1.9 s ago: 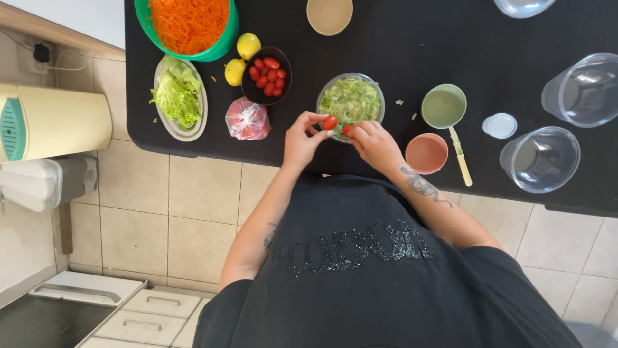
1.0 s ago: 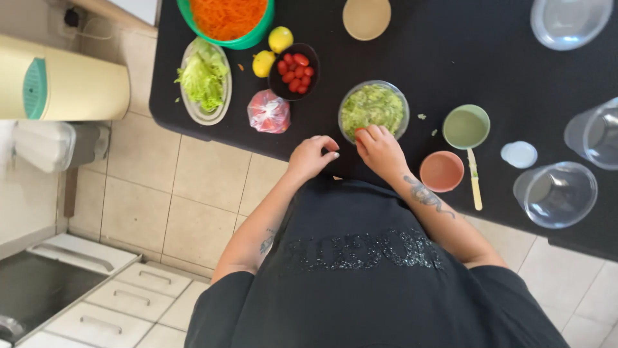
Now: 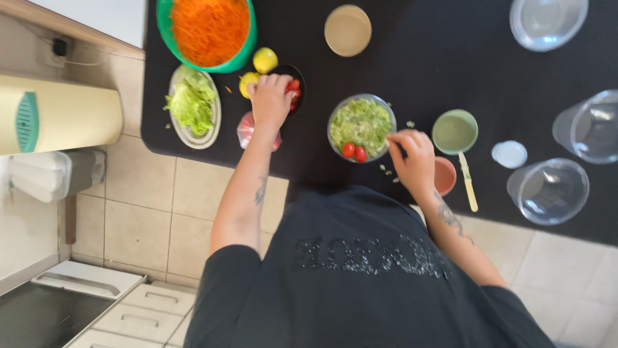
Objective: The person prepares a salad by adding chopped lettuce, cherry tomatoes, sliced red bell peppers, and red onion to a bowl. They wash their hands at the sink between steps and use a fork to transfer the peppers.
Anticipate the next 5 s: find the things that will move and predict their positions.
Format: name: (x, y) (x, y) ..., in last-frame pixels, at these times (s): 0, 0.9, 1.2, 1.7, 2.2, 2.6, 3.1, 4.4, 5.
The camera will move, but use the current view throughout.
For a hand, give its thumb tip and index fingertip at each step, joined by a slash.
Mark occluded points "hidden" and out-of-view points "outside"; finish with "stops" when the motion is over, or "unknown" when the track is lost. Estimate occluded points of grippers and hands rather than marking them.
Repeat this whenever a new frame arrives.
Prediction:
large red cherry tomato: hidden hidden hidden (330, 121) (348, 130) (349, 134) (350, 140) (339, 131) (342, 117)
left hand: (296, 97)/(292, 85) (287, 94)/(289, 84) (289, 99)/(293, 88) (318, 120)/(330, 107) (342, 143)/(339, 117) (349, 143)/(346, 124) (350, 151)/(333, 115) (340, 133)/(332, 127) (333, 139)/(329, 131)
right hand: (390, 141)/(389, 139) (399, 134)/(398, 132) (405, 136)/(405, 135) (361, 132)/(360, 116) (356, 130)/(350, 128) (361, 130)/(352, 136) (356, 146)/(362, 129) (408, 125)/(410, 119) (373, 156)/(372, 149)

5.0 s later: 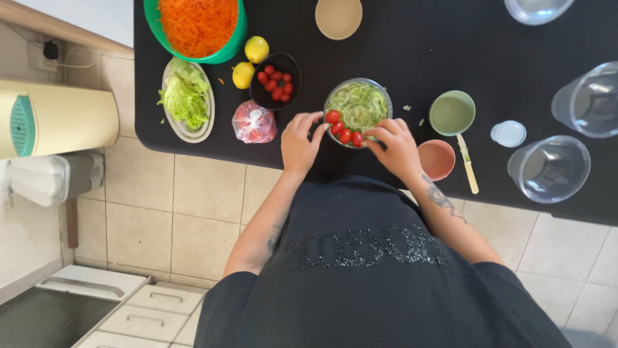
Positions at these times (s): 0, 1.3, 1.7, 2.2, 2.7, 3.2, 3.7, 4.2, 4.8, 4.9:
left hand: (326, 125)/(322, 117) (296, 128)/(300, 119) (284, 143)/(295, 142) (319, 142)/(326, 145) (359, 320)/(358, 315) outside outside outside outside outside
right hand: (367, 141)/(366, 133) (456, 147)/(432, 110) (411, 334)/(352, 271) (437, 299)/(407, 243) outside outside outside outside outside outside

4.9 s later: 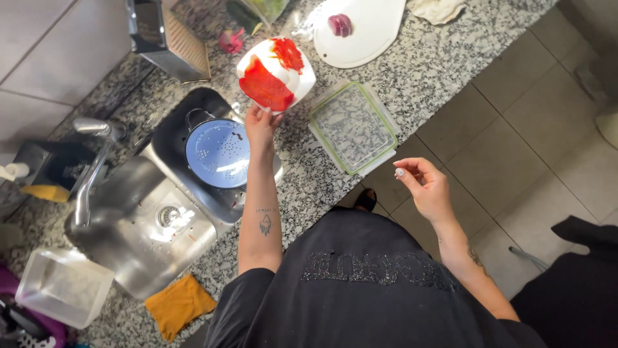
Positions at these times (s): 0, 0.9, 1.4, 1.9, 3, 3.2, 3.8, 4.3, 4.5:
white square plate with red pepper: (276, 74) (559, 141) (603, 3) outside outside outside outside outside outside
wooden-handled fork: hidden hidden outside outside outside outside (600, 256) outside outside
bunch of red pepper strips: (287, 54) (574, 131) outside outside outside outside outside outside outside
left hand: (268, 107)/(263, 102) (505, 159)/(500, 134) (554, 41)/(542, 23) outside outside outside outside outside outside
right hand: (398, 170)/(396, 164) outside outside outside outside outside outside outside outside

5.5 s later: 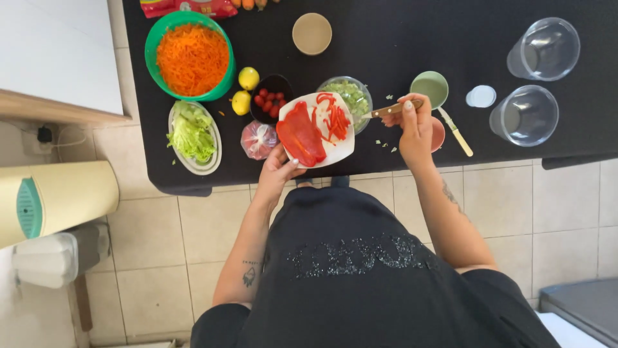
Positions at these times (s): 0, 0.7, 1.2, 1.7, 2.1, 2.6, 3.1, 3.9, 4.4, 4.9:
white square plate with red pepper: (316, 130) (293, 125) (300, 120) (283, 125) (277, 131) (275, 132) (274, 134) (273, 135) (277, 134) (297, 132)
wooden-handled fork: (381, 112) (382, 92) (371, 96) (364, 97) (349, 88) (361, 89) (362, 95) (361, 101) (373, 94) (339, 100)
bunch of red pepper strips: (335, 120) (347, 97) (344, 102) (342, 103) (341, 107) stops
left hand: (299, 159)/(290, 136) (285, 156)/(270, 138) (291, 150)/(276, 132) (278, 159)/(261, 142) (273, 165)/(255, 148) (269, 166)/(255, 150) (268, 169)/(251, 152) (268, 170)/(252, 153) (271, 168)/(255, 151) (283, 165)/(272, 144)
right hand: (412, 102)/(404, 101) (408, 84)/(402, 82) (383, 100)/(378, 95) (374, 102)/(373, 94) (349, 90)/(352, 82) (364, 83)/(369, 80) (367, 88)/(373, 85) (365, 101)/(365, 97) (384, 92)/(382, 87) (364, 95)/(360, 91)

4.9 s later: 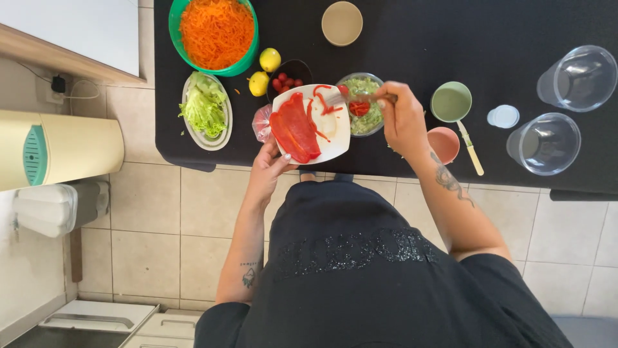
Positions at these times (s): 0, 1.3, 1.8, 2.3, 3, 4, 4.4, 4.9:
wooden-handled fork: (359, 99) (349, 99) (365, 91) (358, 102) (397, 97) (374, 128) (358, 96) (362, 118)
right hand: (386, 98)/(382, 92) (360, 116)/(355, 109) (386, 85)/(382, 80) (387, 86)/(380, 87) (432, 86)/(425, 87) (375, 142)/(373, 136) (377, 108)/(372, 101) (385, 110)/(385, 106)

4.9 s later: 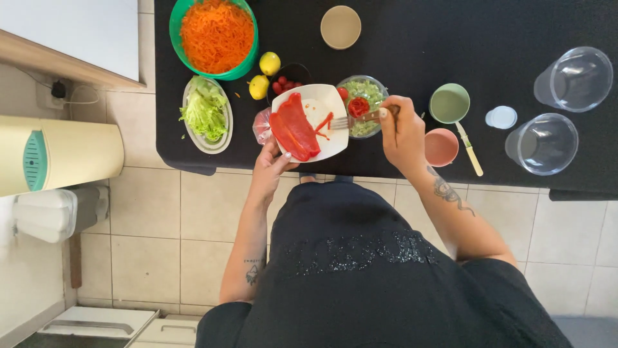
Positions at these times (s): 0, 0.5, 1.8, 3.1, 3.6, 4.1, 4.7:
wooden-handled fork: (363, 118) (355, 112) (359, 109) (352, 128) (364, 106) (351, 121) (362, 104)
right hand: (385, 109)/(385, 106) (381, 96)/(376, 97) (370, 92)/(365, 94) (369, 116)/(370, 113) (384, 98)/(384, 94) (371, 108)/(370, 106) (382, 97)/(383, 94)

